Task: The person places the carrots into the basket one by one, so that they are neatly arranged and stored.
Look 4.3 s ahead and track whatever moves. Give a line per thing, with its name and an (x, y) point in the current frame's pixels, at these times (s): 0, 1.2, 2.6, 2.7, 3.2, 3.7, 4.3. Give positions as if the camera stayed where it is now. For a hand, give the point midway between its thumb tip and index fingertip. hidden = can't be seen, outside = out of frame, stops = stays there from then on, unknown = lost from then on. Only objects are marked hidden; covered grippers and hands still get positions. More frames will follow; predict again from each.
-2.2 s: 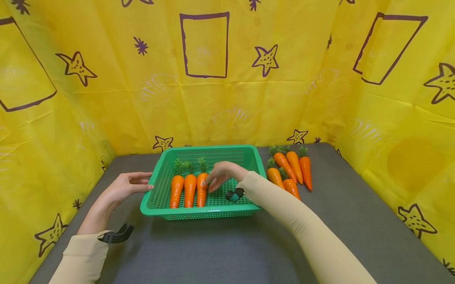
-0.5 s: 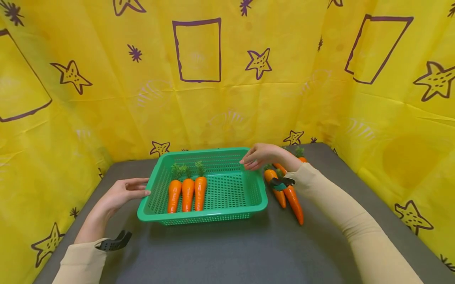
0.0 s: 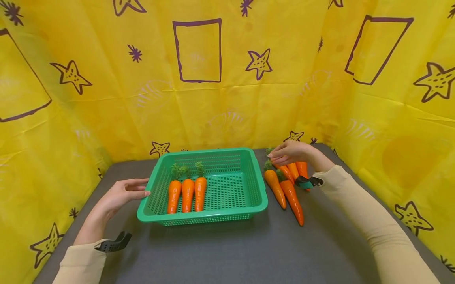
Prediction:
right hand: (268, 157) (308, 168) (306, 172) (305, 173) (304, 173) (306, 171) (309, 165)

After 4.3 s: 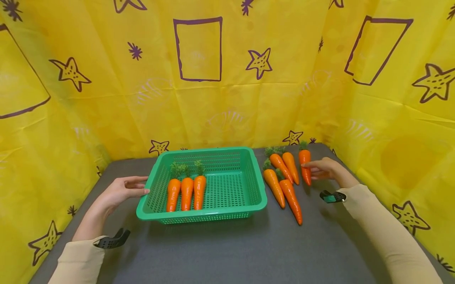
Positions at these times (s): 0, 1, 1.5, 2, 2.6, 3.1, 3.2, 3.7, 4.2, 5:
orange toy carrot: (305, 165) (292, 159) (278, 155) (260, 156) (239, 161) (224, 168) (222, 170) (215, 177) (212, 182) (212, 191)
right hand: (309, 165) (290, 159) (276, 158) (259, 156) (236, 162) (219, 173) (217, 174) (210, 181) (209, 187) (212, 192)

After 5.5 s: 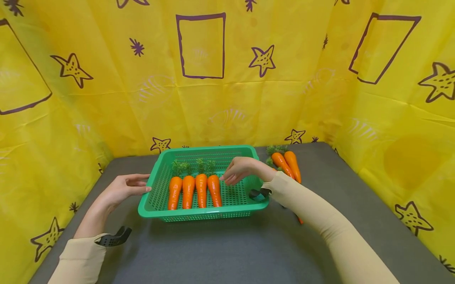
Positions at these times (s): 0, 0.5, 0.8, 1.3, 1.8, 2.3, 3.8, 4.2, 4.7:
orange toy carrot: (300, 219) (300, 219) (300, 219) (300, 219) (300, 219) (300, 219) (300, 194) (297, 184) (291, 172)
right hand: (219, 180) (237, 167) (251, 164) (275, 168) (290, 177) (297, 189) (294, 196) (293, 184) (286, 173)

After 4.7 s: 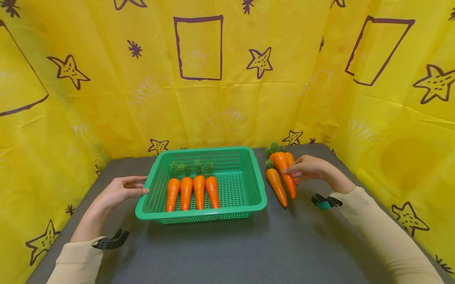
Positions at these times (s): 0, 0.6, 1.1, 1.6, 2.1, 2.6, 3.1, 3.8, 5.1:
orange toy carrot: (285, 172) (268, 165) (252, 163) (239, 166) (230, 171) (226, 177) (225, 184) (225, 189) (226, 190)
right hand: (283, 174) (267, 167) (249, 165) (236, 167) (227, 172) (223, 179) (222, 186) (224, 189) (245, 171)

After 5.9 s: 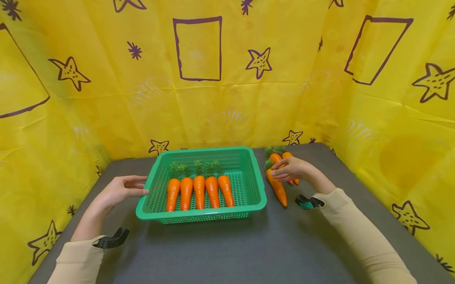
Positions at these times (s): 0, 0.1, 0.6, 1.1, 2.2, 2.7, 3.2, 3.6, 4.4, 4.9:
light orange toy carrot: (277, 186) (277, 186) (277, 186) (276, 186) (273, 185) (272, 177) (272, 170) (269, 163) (252, 157) (242, 161)
right hand: (270, 173) (273, 174) (280, 182) (278, 189) (273, 190) (272, 183) (273, 176) (270, 169) (251, 163) (241, 167)

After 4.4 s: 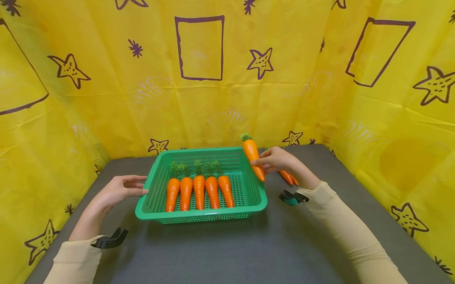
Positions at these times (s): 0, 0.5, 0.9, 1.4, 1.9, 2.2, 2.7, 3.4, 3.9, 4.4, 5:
light orange toy carrot: (253, 158) (243, 162) (236, 163) (230, 171) (230, 176) (232, 179) (235, 183) (240, 189) stops
right hand: (252, 163) (241, 168) (234, 170) (227, 176) (227, 181) (230, 185) (233, 188) (237, 176) (243, 167) (257, 160) (272, 157)

